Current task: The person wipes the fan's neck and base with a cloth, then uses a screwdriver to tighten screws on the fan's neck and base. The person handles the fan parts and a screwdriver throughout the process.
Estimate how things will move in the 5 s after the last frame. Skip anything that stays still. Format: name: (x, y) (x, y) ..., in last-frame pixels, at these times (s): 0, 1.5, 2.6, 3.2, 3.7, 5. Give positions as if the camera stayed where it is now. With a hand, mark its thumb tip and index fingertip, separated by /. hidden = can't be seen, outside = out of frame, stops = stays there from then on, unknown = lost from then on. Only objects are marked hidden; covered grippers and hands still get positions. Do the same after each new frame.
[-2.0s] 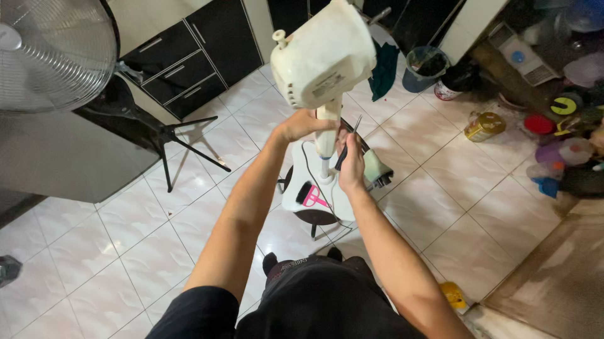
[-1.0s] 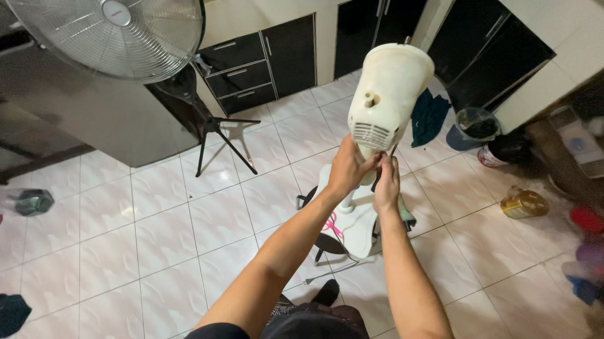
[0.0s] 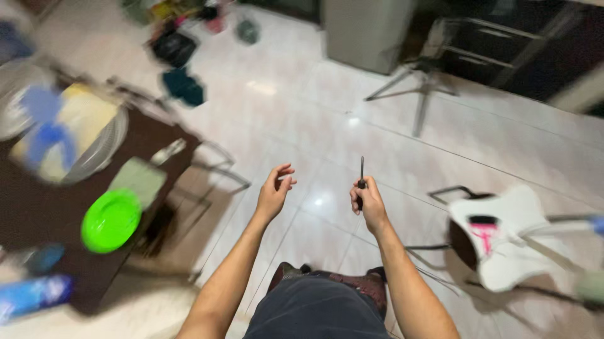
black-handled screwdriver: (361, 185) (154, 130) (240, 187) (307, 289) (363, 267) (511, 217)
small metal screw: hidden hidden (195, 126) (299, 196) (393, 206) (524, 233)
left hand: (288, 178)/(289, 166) (131, 175)/(126, 174) (189, 125)/(197, 122) (294, 191)/(302, 196) (397, 201)/(397, 205) (528, 229)/(524, 234)
right hand: (358, 188)/(356, 184) (154, 139)/(152, 135) (233, 195)/(238, 188) (294, 290)/(303, 285) (354, 261)/(363, 262) (529, 217)/(533, 224)

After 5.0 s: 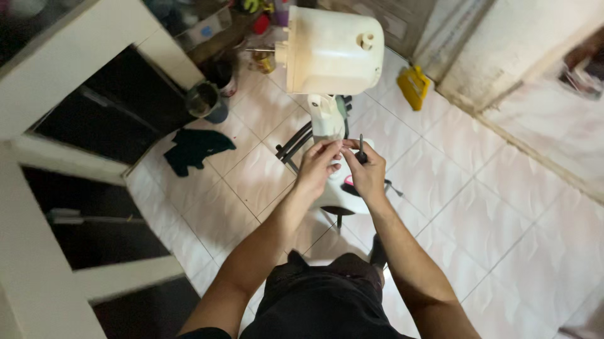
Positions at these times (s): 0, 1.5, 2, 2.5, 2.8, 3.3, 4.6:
black-handled screwdriver: (361, 154) (311, 145) (355, 150) (342, 132) (345, 128) (355, 133) (353, 135)
left hand: (337, 146)/(338, 145) (323, 123)/(315, 102) (325, 125)/(309, 100) (322, 121)/(307, 98) (324, 123)/(308, 100) (328, 130)/(319, 102) (325, 127)/(318, 102)
right hand: (344, 150)/(344, 143) (314, 153)/(337, 118) (352, 161)/(353, 145) (347, 144)/(340, 123) (348, 132)/(342, 121) (367, 148)/(361, 133) (359, 135)/(359, 138)

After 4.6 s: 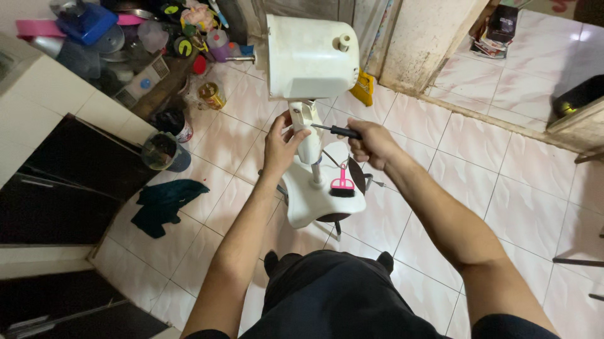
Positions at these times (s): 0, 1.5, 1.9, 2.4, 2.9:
right hand: (343, 128)/(343, 132) (343, 137)/(341, 130) (342, 146)/(334, 135) (348, 134)/(341, 114) (344, 131)/(341, 119)

